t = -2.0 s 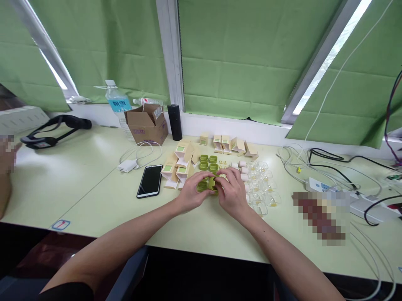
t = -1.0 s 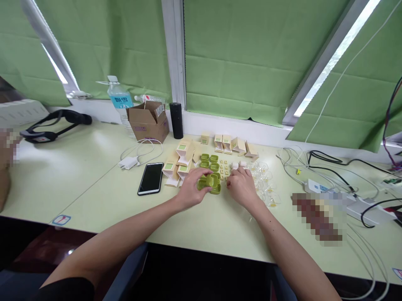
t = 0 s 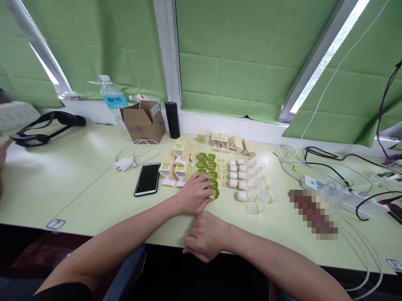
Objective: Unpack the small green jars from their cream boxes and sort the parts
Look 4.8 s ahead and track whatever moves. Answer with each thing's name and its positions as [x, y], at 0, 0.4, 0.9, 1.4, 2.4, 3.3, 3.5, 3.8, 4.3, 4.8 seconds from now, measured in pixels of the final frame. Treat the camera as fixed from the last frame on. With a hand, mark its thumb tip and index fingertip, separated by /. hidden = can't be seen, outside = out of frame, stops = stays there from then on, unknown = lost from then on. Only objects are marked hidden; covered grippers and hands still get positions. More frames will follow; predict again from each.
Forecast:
cream cardboard box: [202, 138] [202, 138] [202, 138] [202, 138] [202, 138] [216, 138] [222, 172] [219, 188] [218, 189] [220, 181]
left hand: [211, 200]/[210, 200] [213, 203]/[208, 207] [211, 203]/[211, 202] [212, 205]/[213, 198] [200, 139]/[201, 124] [209, 142]/[216, 132] [212, 173]/[225, 164] [209, 187]/[218, 179] [207, 191]/[215, 180] [205, 187]/[209, 182]
right hand: [181, 256]/[194, 247] [182, 254]/[195, 246] [226, 178]/[226, 184] [255, 160]/[255, 164] [247, 165]/[248, 170] [237, 167]/[237, 157] [231, 174]/[228, 155] [219, 185]/[214, 171] [219, 184]/[216, 170] [220, 190]/[218, 168]

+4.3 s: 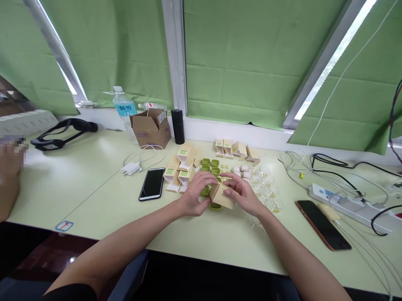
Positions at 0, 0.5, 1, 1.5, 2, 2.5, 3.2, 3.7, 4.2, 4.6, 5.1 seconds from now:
cream cardboard box: [222, 196] [223, 188] [216, 185] [222, 183] [221, 181] [215, 179] [218, 183] [216, 183] [213, 178] [205, 166] [211, 170]
green square lid: hidden hidden hidden hidden hidden hidden hidden hidden [227, 178] [238, 181] [233, 196]
clear plastic jar: hidden hidden hidden hidden hidden hidden hidden hidden hidden [232, 178] [232, 191]
left hand: [210, 197]/[219, 186] [208, 193]/[212, 188] [216, 196]/[213, 172] [204, 179]/[203, 166] [217, 195]/[213, 178] [213, 190]/[209, 172] [209, 193]/[219, 184] [208, 192]/[222, 177] [206, 186]/[221, 173] [200, 176]/[205, 157] [210, 177]/[203, 157]
right hand: [223, 191]/[219, 176] [224, 197]/[222, 174] [228, 195]/[221, 191] [222, 192]/[229, 170] [215, 192]/[225, 176] [219, 189]/[224, 175] [241, 186]/[231, 184] [229, 186]/[233, 194] [232, 178]/[232, 182] [239, 176]/[243, 180] [238, 195]/[236, 199]

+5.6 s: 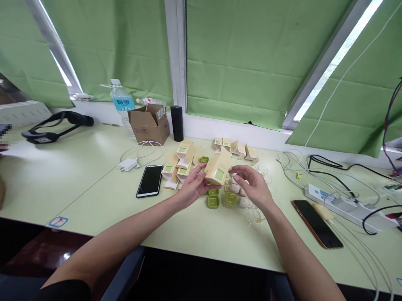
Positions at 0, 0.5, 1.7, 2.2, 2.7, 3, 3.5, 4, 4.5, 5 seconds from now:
cream cardboard box: [217, 168] [228, 170] [231, 168] [230, 170] [226, 172] [223, 173] [227, 176] [215, 153] [220, 135] [222, 141]
left hand: [205, 171]/[210, 165] [213, 182]/[213, 167] [211, 191]/[208, 172] [212, 188]/[213, 190] [211, 183]/[215, 175] [218, 188]/[214, 172] [219, 186]/[219, 185] [213, 158]/[210, 162] [220, 135]/[218, 138] [223, 136]/[220, 138]
right hand: [233, 176]/[231, 171] [231, 174]/[227, 169] [235, 170]/[227, 171] [234, 171]/[231, 171] [228, 175]/[229, 174] [222, 180]/[225, 176] [226, 178]/[229, 174] [236, 174]/[241, 169] [228, 190]/[223, 189] [226, 193]/[221, 194]

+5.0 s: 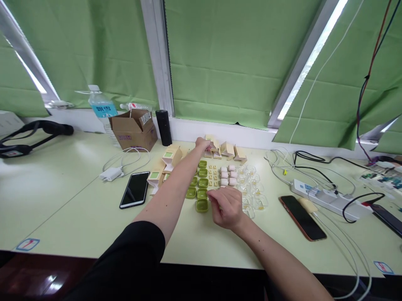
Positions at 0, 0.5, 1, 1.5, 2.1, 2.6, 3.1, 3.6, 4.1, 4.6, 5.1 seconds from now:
green square lid: [218, 201] [218, 201] [218, 200] [211, 186] [209, 187] [213, 182] [235, 168] [243, 164] [246, 163] [244, 165] [212, 188]
clear plastic jar: [218, 206] [218, 206] [211, 199] [203, 191] [202, 190] [201, 188] [206, 188] [214, 180] hidden hidden hidden
white rounded insert: hidden hidden hidden hidden hidden [209, 187] [229, 170] [236, 164] [240, 163] [238, 165] [207, 193]
left hand: [211, 138]/[209, 140] [205, 159]/[208, 156] [198, 188]/[203, 187] [207, 200]/[206, 180] [207, 195]/[206, 180] [205, 195]/[205, 181] [206, 198]/[207, 182] [214, 185]/[218, 172] [221, 163]/[222, 159] [218, 159]/[223, 152] [206, 201]/[217, 183]
right hand: [212, 197]/[206, 198] [224, 186]/[224, 186] [221, 207]/[218, 199] [206, 195]/[212, 186] [213, 181]/[215, 186] [219, 175]/[221, 180] [239, 163]/[240, 167] [248, 159]/[248, 164] [252, 159]/[252, 164] [248, 160]/[249, 165] [211, 182]/[212, 184]

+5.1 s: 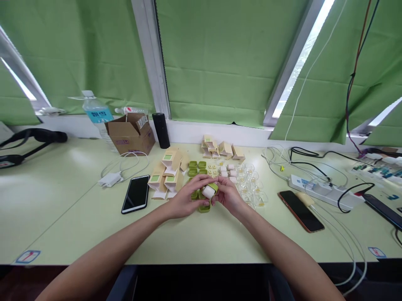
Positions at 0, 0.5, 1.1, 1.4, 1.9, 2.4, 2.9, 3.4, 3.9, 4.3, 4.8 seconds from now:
green square lid: [213, 187] [201, 184] [202, 188] [200, 189] [200, 187] [197, 182] [196, 178] [199, 181] [200, 179] [202, 182] [211, 182]
white rounded insert: [209, 192] [204, 183] [208, 187] [206, 188] [206, 187] [222, 172] [222, 189] [222, 199] [221, 200] hidden hidden
left hand: [208, 200]/[218, 183] [206, 191]/[207, 178] [207, 190]/[209, 182] [204, 190]/[208, 183] [201, 187]/[206, 181] [203, 187]/[201, 176] [200, 184]/[198, 172] [202, 186]/[200, 174] [203, 186]/[201, 173] [206, 189]/[203, 171] [203, 189]/[204, 179]
right hand: [212, 182]/[212, 184] [214, 185]/[212, 175] [208, 193]/[203, 184] [209, 193]/[201, 180] [209, 192]/[202, 180] [221, 177]/[222, 168] [223, 193]/[220, 188] [225, 201]/[221, 195] [223, 189]/[220, 177] [205, 192]/[199, 173] [206, 192]/[211, 176]

